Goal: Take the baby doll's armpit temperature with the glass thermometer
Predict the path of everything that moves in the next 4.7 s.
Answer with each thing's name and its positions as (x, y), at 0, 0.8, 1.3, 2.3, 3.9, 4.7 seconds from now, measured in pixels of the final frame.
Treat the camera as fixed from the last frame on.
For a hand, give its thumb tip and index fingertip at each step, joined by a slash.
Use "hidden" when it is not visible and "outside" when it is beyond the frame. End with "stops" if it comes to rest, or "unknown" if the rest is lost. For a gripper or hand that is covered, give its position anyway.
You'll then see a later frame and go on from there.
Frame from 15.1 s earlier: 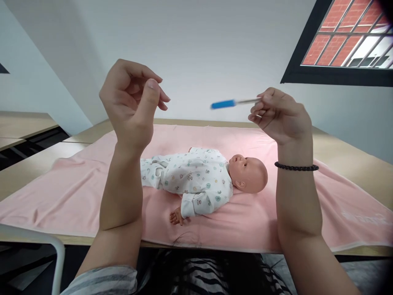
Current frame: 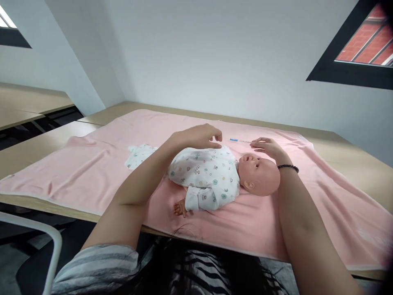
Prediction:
left hand: (220, 146)/(220, 144) (223, 161)/(220, 161) (214, 162)/(211, 159) (209, 160)/(211, 160) stops
right hand: (253, 144)/(255, 142) (236, 161)/(231, 156) (237, 167)/(235, 165) (234, 163)/(234, 160) (236, 163)/(238, 163) (236, 165)/(234, 162)

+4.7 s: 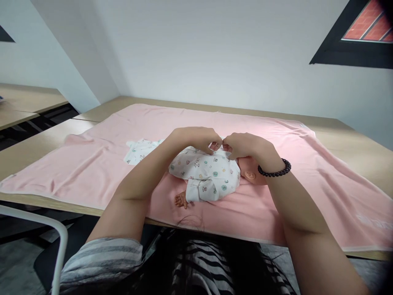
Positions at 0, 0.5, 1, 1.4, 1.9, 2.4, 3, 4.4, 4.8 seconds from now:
left hand: (209, 152)/(212, 152) (209, 151)/(212, 151) (207, 147)/(209, 149) (206, 148)/(209, 148) (205, 148)/(208, 146) (202, 149)/(203, 148) (196, 150)/(193, 144) (194, 151)/(196, 147) (193, 151)/(197, 148)

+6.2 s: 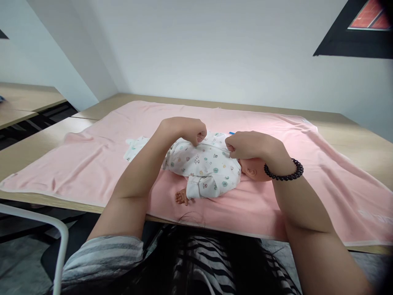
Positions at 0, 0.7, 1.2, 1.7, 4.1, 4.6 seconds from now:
glass thermometer with blue cap: (233, 133) (233, 133) (233, 133) (233, 133) (240, 135) (242, 107)
white patterned baby onesie: (199, 162) (199, 162) (199, 165) (200, 171) (196, 166) (196, 165)
left hand: (192, 145)/(194, 140) (188, 142)/(191, 141) (188, 153)/(190, 155) (185, 166)/(192, 170) (210, 135)/(205, 137) (210, 129)/(204, 132)
right hand: (237, 155)/(239, 151) (242, 152)/(244, 148) (243, 161)/(248, 159) (246, 174)/(246, 176) (249, 139)/(251, 140) (259, 109)/(258, 112)

